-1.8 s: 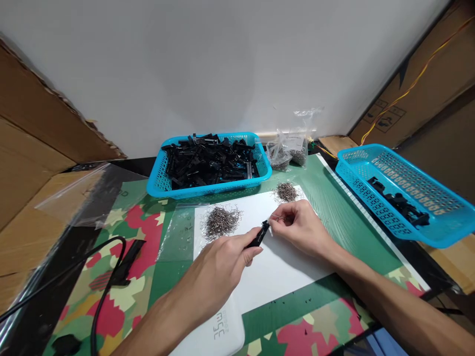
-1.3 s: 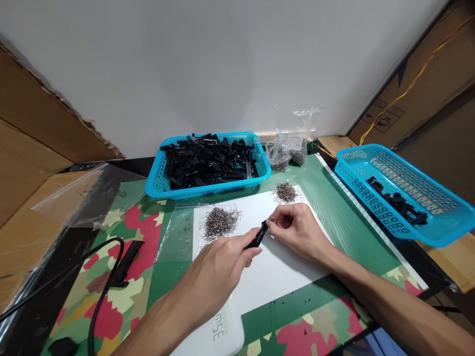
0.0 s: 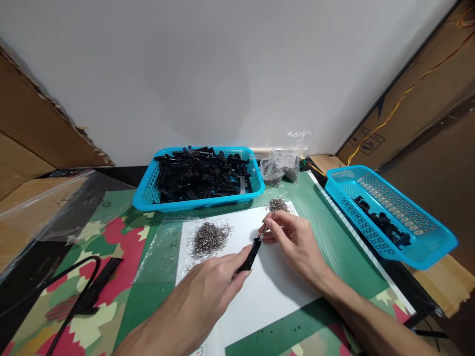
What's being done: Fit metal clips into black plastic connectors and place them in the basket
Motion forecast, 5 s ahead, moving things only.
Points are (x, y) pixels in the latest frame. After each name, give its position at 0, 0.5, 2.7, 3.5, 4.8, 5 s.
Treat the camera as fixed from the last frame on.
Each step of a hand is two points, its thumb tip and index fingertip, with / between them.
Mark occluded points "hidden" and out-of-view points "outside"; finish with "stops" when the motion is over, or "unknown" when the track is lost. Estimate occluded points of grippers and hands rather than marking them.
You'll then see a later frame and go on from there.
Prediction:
black plastic connector: (251, 256) (252, 255) (390, 209) hidden hidden hidden
left hand: (245, 269)/(258, 249) (247, 271)/(260, 249) (237, 263)/(241, 278) (237, 270)/(236, 290) (237, 247)/(231, 224) (238, 251)/(239, 234)
right hand: (265, 220)/(262, 229) (266, 225)/(261, 239) (383, 204)/(388, 202) (226, 182)/(228, 172) (230, 239)/(231, 239) (232, 243)/(232, 243)

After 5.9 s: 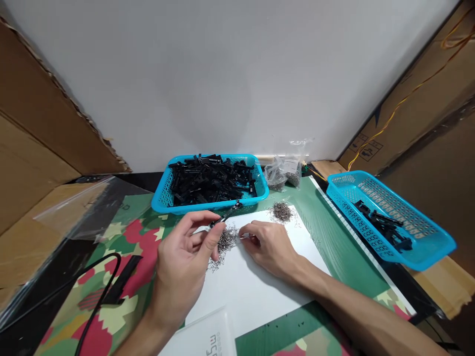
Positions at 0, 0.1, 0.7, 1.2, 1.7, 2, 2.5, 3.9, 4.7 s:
black plastic connector: (226, 215) (224, 215) (225, 214) (222, 213) (222, 213) (223, 213) (225, 214) (214, 210) (221, 210)
left hand: (223, 223)/(216, 220) (224, 223)/(216, 219) (227, 223)/(226, 217) (228, 228)/(232, 226) (229, 228)/(232, 227) (230, 228)/(231, 227) (232, 228)/(234, 229) (219, 221)/(222, 220) (222, 222)/(226, 223)
right hand: (250, 239)/(239, 239) (249, 240)/(238, 239) (250, 240)/(244, 239) (243, 236)/(241, 238) (244, 235)/(245, 236) (246, 238)/(243, 239) (247, 241)/(252, 246) (229, 266)/(231, 265) (233, 270)/(222, 276)

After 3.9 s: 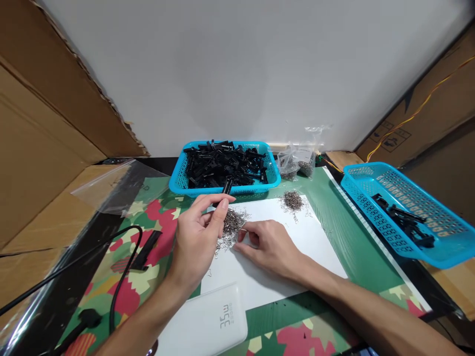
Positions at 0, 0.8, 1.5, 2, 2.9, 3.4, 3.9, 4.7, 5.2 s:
black plastic connector: (226, 191) (232, 192) (254, 205) (255, 207) (256, 210) (256, 210) (252, 203) (257, 213) (256, 214)
thin metal rod tool: hidden hidden hidden (289, 212) hidden hidden (287, 235) (280, 259) (277, 260)
small metal pin: hidden hidden (257, 218) (255, 223) (256, 226) (258, 224) (259, 219) (257, 229) (256, 228)
left hand: (230, 202)/(233, 202) (232, 203)/(236, 205) (255, 222)/(257, 221) (253, 224)/(257, 225) (253, 225)/(257, 228) (252, 226)/(259, 228) (252, 220)/(250, 213) (254, 234)/(249, 213) (256, 235)/(249, 213)
right hand: (238, 246)/(240, 245) (242, 249)/(232, 254) (260, 216)/(260, 219) (254, 226)/(256, 224) (260, 227)/(258, 229) (261, 227)/(259, 228) (267, 221)/(264, 225) (268, 229)/(262, 239) (270, 230)/(262, 237)

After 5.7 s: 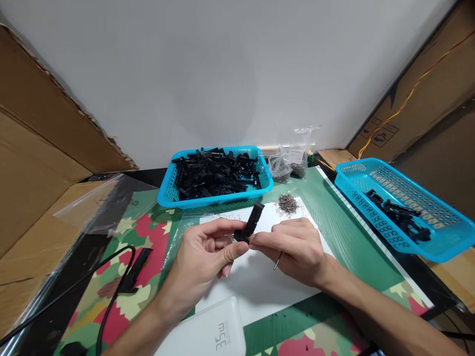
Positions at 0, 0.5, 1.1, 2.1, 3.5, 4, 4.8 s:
black plastic connector: (251, 223) (255, 225) (253, 231) (255, 243) (240, 220) (243, 222) (253, 225)
thin metal rod tool: (278, 261) (280, 251) (282, 242) (260, 215) hidden hidden hidden
left hand: (248, 244)/(243, 226) (246, 231)/(251, 233) (248, 238)/(248, 227) (244, 248)/(246, 258) (239, 229)/(234, 230) (243, 232)/(241, 224) (249, 243)/(260, 240)
right hand: (263, 237)/(253, 246) (256, 241)/(255, 238) (264, 229)/(259, 235) (249, 223)/(255, 234) (301, 185)/(296, 186) (281, 225)/(285, 226) (272, 234)/(278, 240)

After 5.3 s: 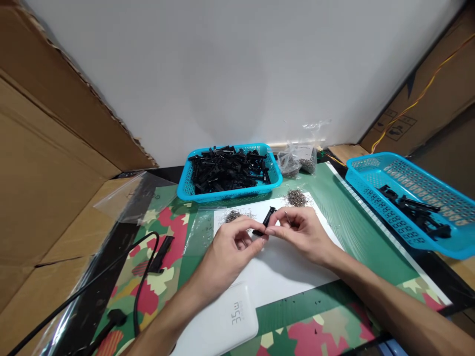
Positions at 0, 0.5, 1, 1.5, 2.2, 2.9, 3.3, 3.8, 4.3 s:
black plastic connector: (266, 221) (270, 232) (271, 230) (267, 219) (272, 228) (271, 233) stops
left hand: (267, 237)/(271, 236) (272, 240)/(274, 249) (269, 231)/(271, 243) (266, 228)/(270, 236) (268, 239)/(273, 244) (269, 241)/(271, 247) (270, 241)/(272, 249) (268, 239)/(269, 231) (268, 237)/(274, 236)
right hand: (266, 227)/(270, 233) (263, 233)/(269, 236) (271, 237)/(265, 239) (269, 228)/(268, 232) (285, 220)/(285, 226) (283, 226)/(283, 232) (283, 226)/(288, 236) (283, 225)/(289, 237) (289, 215)/(292, 228)

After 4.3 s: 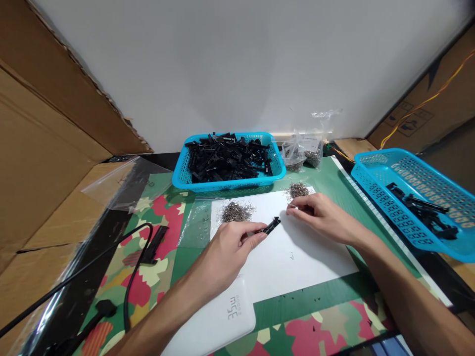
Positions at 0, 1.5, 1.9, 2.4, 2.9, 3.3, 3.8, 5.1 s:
black plastic connector: (269, 227) (265, 212) (263, 213) (270, 220) (263, 211) (260, 207) (257, 208) (266, 225)
left hand: (267, 232)/(273, 230) (270, 226)/(272, 238) (265, 224)/(262, 237) (264, 227)/(259, 244) (267, 225)/(263, 233) (265, 220)/(261, 229) (263, 222)/(260, 233) (266, 239)/(271, 236)
right hand: (290, 210)/(292, 222) (273, 228)/(276, 233) (270, 230)/(266, 230) (271, 231)/(263, 234) (268, 229)/(269, 230) (265, 224)/(264, 226) (263, 231)/(258, 230) (275, 214)/(272, 219)

